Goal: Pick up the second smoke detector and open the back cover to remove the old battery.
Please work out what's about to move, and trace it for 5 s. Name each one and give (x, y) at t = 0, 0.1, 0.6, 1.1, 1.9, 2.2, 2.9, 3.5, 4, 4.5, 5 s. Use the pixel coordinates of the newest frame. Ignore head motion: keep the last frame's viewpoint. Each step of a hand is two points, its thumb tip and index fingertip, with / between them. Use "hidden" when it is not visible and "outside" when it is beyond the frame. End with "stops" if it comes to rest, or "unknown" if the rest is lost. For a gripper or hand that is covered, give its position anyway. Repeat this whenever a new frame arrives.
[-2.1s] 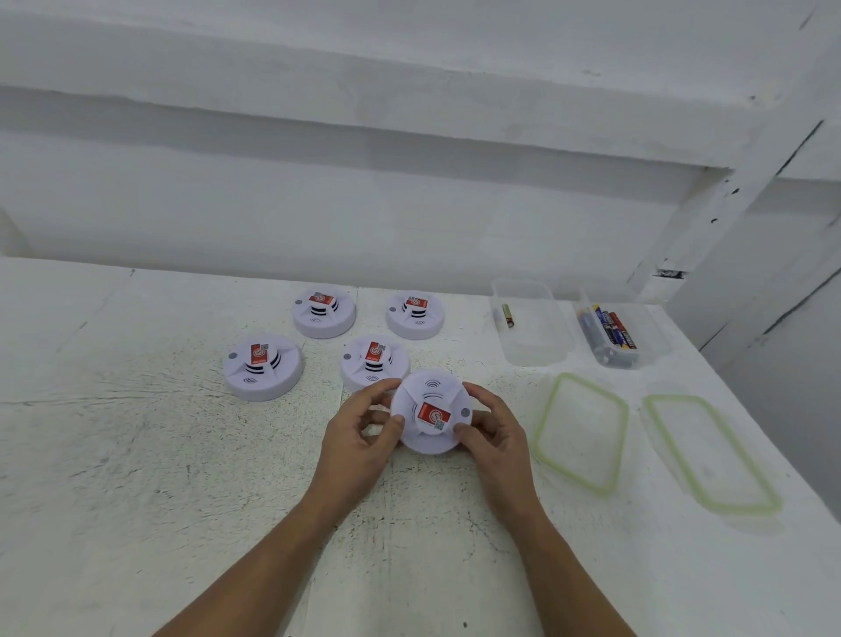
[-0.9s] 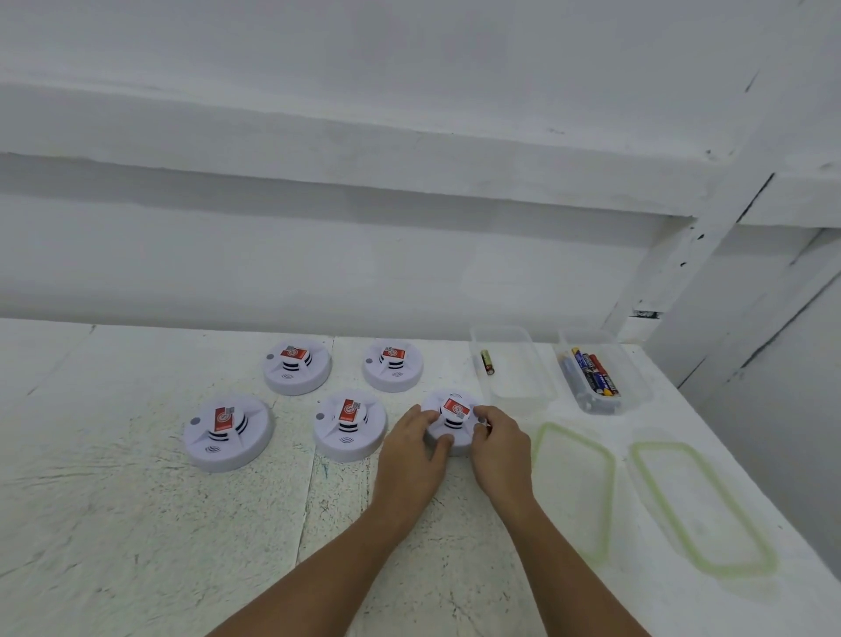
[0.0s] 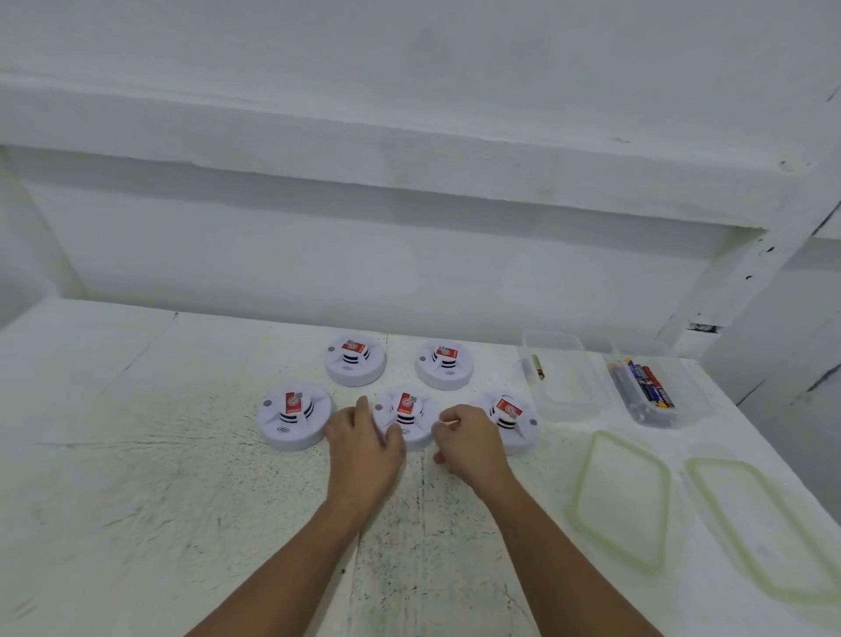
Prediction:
white round smoke detector: (406, 415) (406, 415) (426, 426) (423, 482) (416, 511) (420, 509) (419, 508) (427, 508) stops
white plastic back cover: hidden hidden hidden hidden (430, 503) (433, 503) (434, 510) (443, 508) (442, 516) (440, 506) (520, 482)
left hand: (394, 424)/(376, 403) (394, 424)/(385, 406) (396, 431)/(385, 392) (411, 476)/(398, 459) (417, 575)/(413, 461) (431, 581)/(429, 456) (431, 569)/(430, 459) (431, 574)/(432, 454) (431, 566)/(432, 456) (434, 573)/(431, 463) (437, 572)/(435, 447)
right hand: (440, 421)/(440, 425) (431, 420)/(435, 429) (455, 418)/(456, 422) (454, 489)/(458, 484) (420, 530)/(412, 502) (425, 516)/(419, 495) (437, 519)/(417, 488) (470, 514)/(431, 502) (488, 512)/(427, 499) (462, 507)/(436, 502) (510, 495)/(508, 456)

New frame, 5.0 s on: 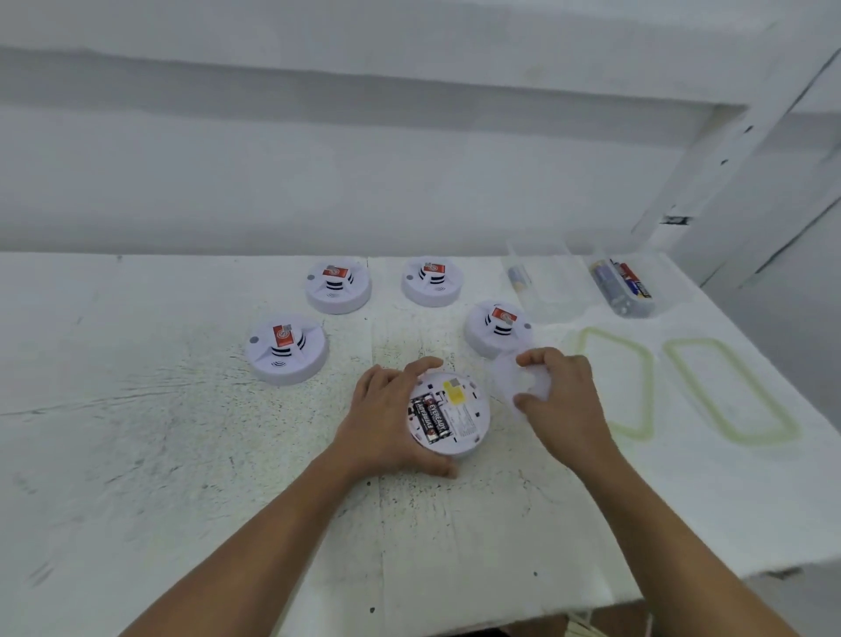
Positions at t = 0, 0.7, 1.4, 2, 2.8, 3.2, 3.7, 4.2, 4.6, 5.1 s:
white round smoke detector: (448, 414) (445, 415) (437, 394) (444, 380) (455, 372) (452, 373) (455, 373) (455, 375) stops
white plastic back cover: (519, 382) (503, 393) (513, 410) stops
black battery: (435, 415) (436, 419) (433, 387) (447, 373) (545, 270) (535, 272) stops
black battery: (424, 420) (427, 423) (429, 399) (431, 391) (432, 388) (430, 389) (433, 388) (429, 388) (427, 390) (433, 381)
left hand: (461, 469)/(442, 359) (456, 456)/(431, 362) (463, 426)/(432, 351) (470, 416)/(426, 342) (476, 416)/(437, 342) (472, 419)/(429, 341) (473, 418)/(439, 336) (477, 420)/(443, 341) stops
right hand: (519, 392)/(515, 357) (496, 386)/(488, 375) (434, 380)/(426, 369) (434, 366)/(440, 356) (546, 265)/(546, 263) (542, 261)/(535, 263) (507, 289)/(496, 291) (451, 385)/(438, 383) (461, 395)/(450, 383) (452, 382)/(450, 387)

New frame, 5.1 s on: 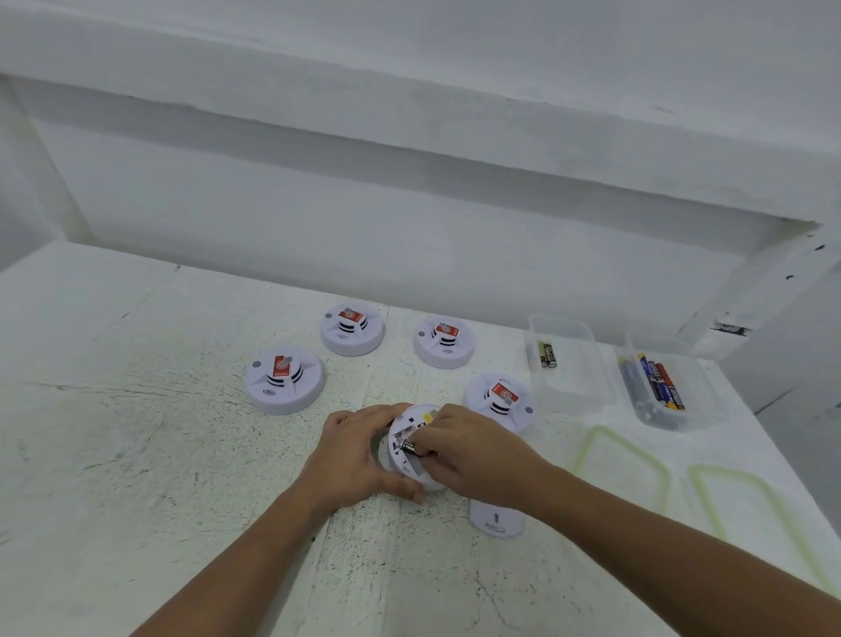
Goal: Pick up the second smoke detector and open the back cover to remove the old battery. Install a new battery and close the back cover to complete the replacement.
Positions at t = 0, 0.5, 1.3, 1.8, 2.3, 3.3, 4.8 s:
black battery: (411, 447) (552, 332) (560, 348) (565, 357) stops
blue and yellow battery: hidden hidden hidden hidden (650, 369) (453, 431) (408, 449)
right hand: (422, 453)/(422, 458) (564, 342)/(552, 337) (567, 345)/(559, 348) (662, 352)/(654, 344) (659, 376)/(647, 375) (451, 441)/(466, 422) (420, 460)/(409, 437)

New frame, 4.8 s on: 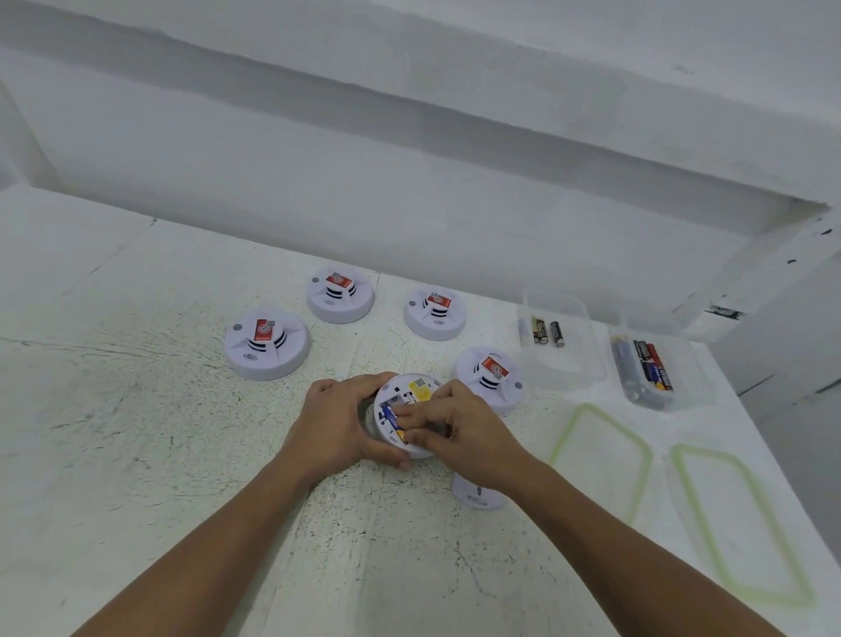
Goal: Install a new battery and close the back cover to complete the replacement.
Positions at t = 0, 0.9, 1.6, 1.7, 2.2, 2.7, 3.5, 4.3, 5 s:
white round smoke detector: (409, 415) (461, 419) (627, 424) (631, 421) (634, 426) (643, 435) (649, 447) (642, 443) (636, 441)
blue and yellow battery: (393, 420) (440, 427) (611, 435) (616, 431) (618, 436) (626, 445) (633, 455) (625, 452) (618, 450)
blue and yellow battery: hidden hidden (645, 348) (645, 348) (641, 341) (679, 347) (654, 442) (646, 447) (626, 446)
left hand: (422, 470)/(413, 383) (491, 472)/(485, 392) (641, 476)/(631, 400) (646, 473)/(633, 395) (657, 479)/(627, 395) (657, 490)/(647, 409) (669, 503)/(656, 415) (660, 498)/(633, 409) (651, 496)/(627, 406)
right hand: (405, 432)/(394, 409) (463, 437)/(446, 421) (668, 347)/(657, 349) (662, 353)/(647, 352) (640, 350)/(635, 343) (674, 347)/(675, 338) (637, 438)/(642, 420) (632, 434)/(634, 408) (613, 436)/(604, 402)

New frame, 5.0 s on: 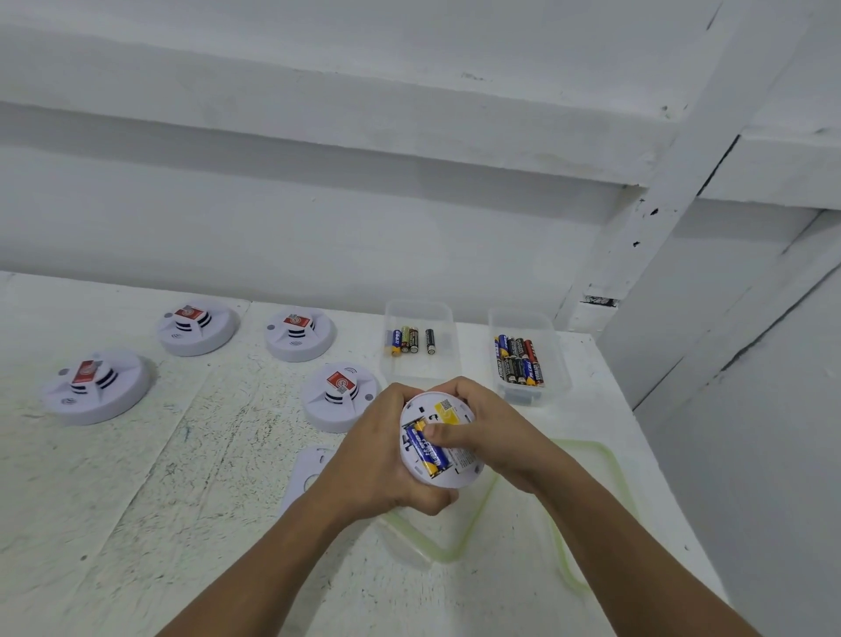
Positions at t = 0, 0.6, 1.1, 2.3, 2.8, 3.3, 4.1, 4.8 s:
white round smoke detector: (442, 439) (301, 457) (201, 470) (171, 472) stops
white plastic back cover: (307, 481) hidden hidden (212, 440) (181, 466) (185, 465) (188, 463) (178, 465)
blue and yellow battery: (423, 450) (280, 471) (166, 483) (148, 481) hidden hidden hidden hidden
blue and yellow battery: (434, 445) (299, 461) (177, 476) (151, 474) hidden hidden hidden hidden
left hand: (455, 496)/(434, 404) (312, 517)/(306, 420) (191, 532)/(204, 435) (149, 546)/(184, 430) stops
right hand: (419, 437)/(424, 403) (288, 448)/(311, 406) (209, 462)/(244, 435) (210, 476)/(213, 460) (192, 490)/(195, 472) (201, 485)/(202, 473) (203, 489)/(201, 476) (174, 487)/(174, 455)

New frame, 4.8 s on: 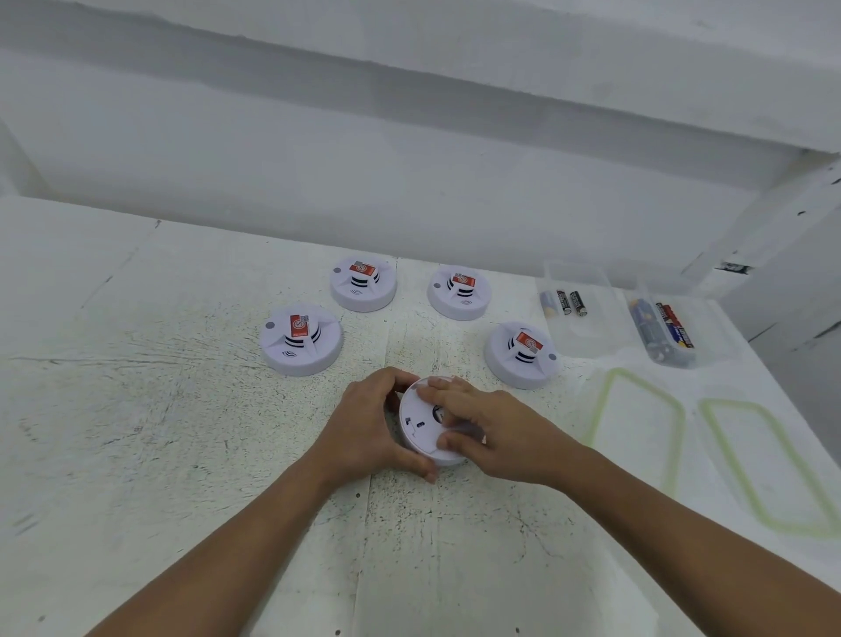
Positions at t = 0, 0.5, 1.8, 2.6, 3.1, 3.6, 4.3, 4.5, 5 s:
white round smoke detector: (439, 420) (438, 422) (444, 400) (440, 407) (441, 406) (436, 400) stops
left hand: (445, 482)/(427, 388) (446, 480)/(429, 393) (413, 413)/(415, 397) (411, 421)/(410, 409) (408, 419)/(411, 406) (395, 403)/(400, 365) stops
right hand: (438, 435)/(421, 407) (438, 433)/(425, 386) (475, 394)/(457, 392) (474, 401)/(459, 403) (475, 401)/(460, 405) (469, 407)/(457, 395) (463, 409)/(460, 381) stops

